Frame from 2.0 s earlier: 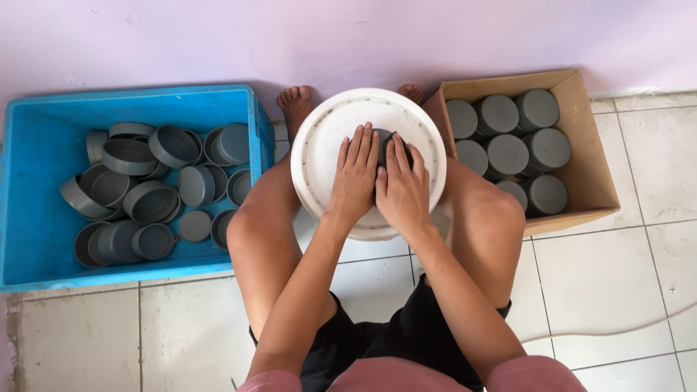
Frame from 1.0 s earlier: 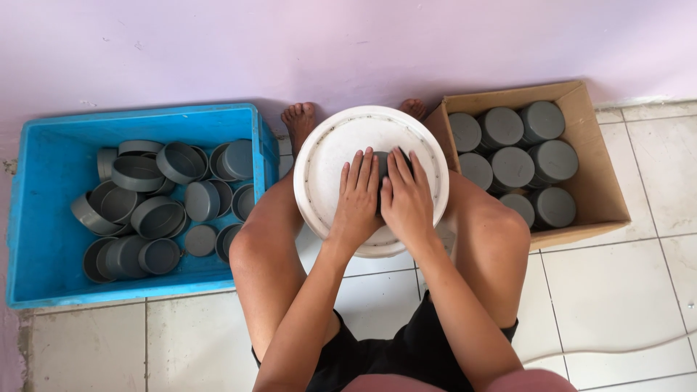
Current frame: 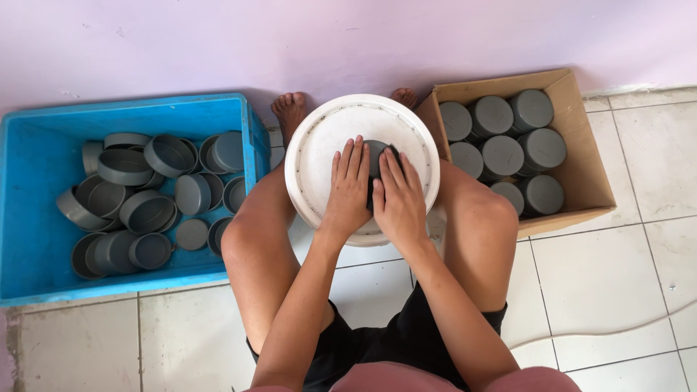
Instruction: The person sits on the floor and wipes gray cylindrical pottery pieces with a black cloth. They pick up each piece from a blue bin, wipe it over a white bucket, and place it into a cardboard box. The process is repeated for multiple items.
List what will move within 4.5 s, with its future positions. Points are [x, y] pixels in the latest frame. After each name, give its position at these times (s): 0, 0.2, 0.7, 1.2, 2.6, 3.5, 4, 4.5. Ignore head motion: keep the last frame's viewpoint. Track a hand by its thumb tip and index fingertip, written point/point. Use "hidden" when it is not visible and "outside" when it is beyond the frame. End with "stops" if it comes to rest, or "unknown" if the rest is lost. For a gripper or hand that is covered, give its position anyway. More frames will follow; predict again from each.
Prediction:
gray cylindrical pottery piece: [374, 168] [374, 168] [371, 168] [370, 168] [368, 166] [370, 169] [369, 190] [368, 189]
black cloth: [389, 170] [383, 193] [386, 147] [383, 145] [382, 145] [381, 148] [383, 181] [381, 176]
left hand: [370, 198]/[367, 146] [363, 199]/[366, 147] [384, 206]/[366, 147] [381, 200]/[365, 146] [380, 197]/[366, 144] [381, 195]/[365, 146] [375, 214]/[363, 168] [375, 216]/[362, 168]
right hand: [377, 179]/[380, 155] [377, 201]/[379, 176] [368, 152]/[370, 129] [373, 157]/[379, 150] [373, 157]/[378, 150] [372, 160]/[376, 151] [375, 195]/[377, 181] [373, 188]/[376, 175]

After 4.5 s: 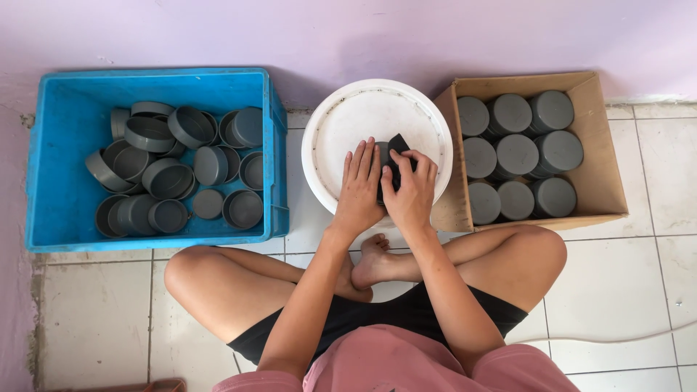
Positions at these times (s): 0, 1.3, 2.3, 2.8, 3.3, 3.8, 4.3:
black cloth: [396, 156] [377, 174] [394, 150] [396, 176] [393, 154] [384, 167] [390, 154]
left hand: [387, 196]/[378, 147] [388, 194]/[356, 152] [395, 200]/[372, 146] stops
right hand: [388, 167]/[392, 154] [373, 192]/[364, 179] [389, 161]/[386, 143] [382, 201]/[387, 175] [394, 161]/[391, 138] [375, 186]/[372, 163] [385, 169]/[387, 145]

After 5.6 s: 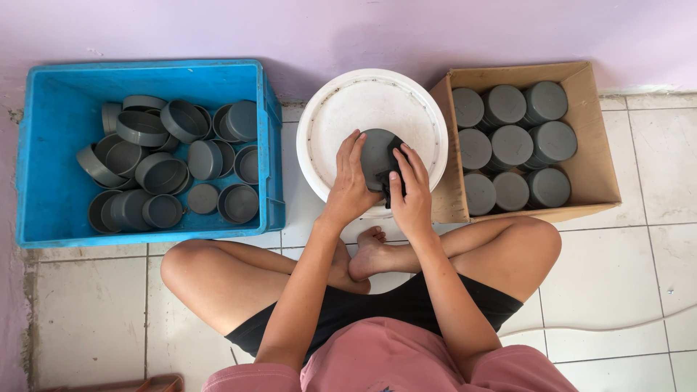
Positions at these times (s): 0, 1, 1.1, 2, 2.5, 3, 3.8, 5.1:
gray cylindrical pottery piece: [380, 158] [382, 162] [381, 162] [378, 159] [375, 145] [375, 149] [376, 137] [375, 137]
black cloth: [393, 163] [373, 129] [371, 128] [400, 152] [399, 133] [392, 132] [402, 139] [401, 138]
left hand: [382, 189]/[365, 133] [392, 192]/[364, 134] [392, 192]/[366, 135] [388, 189]/[369, 135] [374, 174]/[355, 133] [388, 168]/[380, 136] [379, 165]/[377, 140] [376, 165]/[375, 142]
right hand: [395, 172]/[393, 150] [359, 127]/[361, 129] [361, 126]/[360, 127] [399, 161]/[403, 140] [395, 130]/[395, 120] [389, 129]/[384, 120] [396, 140]/[409, 126] [393, 147]/[405, 128]

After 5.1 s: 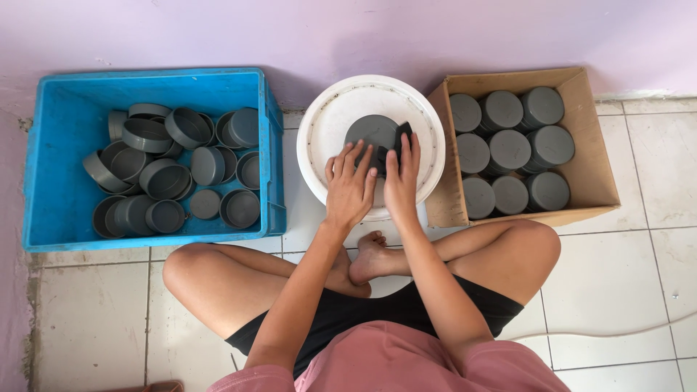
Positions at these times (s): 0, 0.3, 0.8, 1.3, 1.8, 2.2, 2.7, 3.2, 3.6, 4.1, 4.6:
gray cylindrical pottery piece: [374, 143] [369, 149] [369, 150] [368, 144] [367, 148] [369, 148] [368, 148] [366, 151] [372, 148] [367, 151] [388, 166]
black cloth: [399, 144] [390, 131] [396, 151] [393, 149] [388, 139] [384, 160] [379, 124] [373, 138] [350, 140] [370, 127] [405, 140]
left hand: [374, 170]/[373, 148] [376, 173]/[378, 153] [374, 173]/[374, 143] [373, 170]/[370, 145] [370, 171]/[367, 140] [369, 171]/[368, 140] [375, 174]/[356, 136] [382, 180]/[337, 132] [375, 175]/[328, 136] [385, 182]/[333, 131] [386, 200]/[391, 157]
right hand: [391, 152]/[402, 134] [379, 129]/[381, 122] [391, 161]/[397, 143] [389, 151]/[404, 137] [386, 147]/[386, 131] [381, 178]/[385, 155] [355, 127]/[352, 116] [369, 149]/[370, 128] [341, 157]/[334, 139] [363, 126]/[369, 117] [398, 124]/[390, 125]

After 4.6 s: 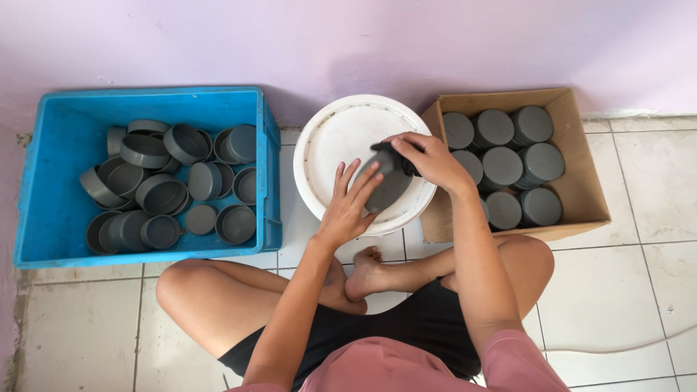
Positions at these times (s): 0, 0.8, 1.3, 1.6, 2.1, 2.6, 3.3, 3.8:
gray cylindrical pottery piece: [382, 181] [376, 189] [362, 189] [357, 189] [372, 181] [369, 182] [372, 181] [365, 183]
black cloth: [399, 156] [392, 176] [386, 174] [382, 175] [376, 161] [396, 168] [377, 163] [380, 168]
left hand: [381, 214]/[385, 172] [355, 149]/[367, 180] [322, 150]/[343, 179] [308, 163]/[330, 186] [356, 143]/[365, 179] [330, 156]/[342, 178] [340, 143]/[355, 176] [342, 140]/[348, 173]
right hand: [392, 140]/[384, 142] [381, 161]/[389, 165] [368, 156]/[369, 172] [379, 151]/[367, 165] [366, 151]/[382, 170] [397, 151]/[386, 165] [376, 149]/[381, 165] [378, 156]/[384, 174]

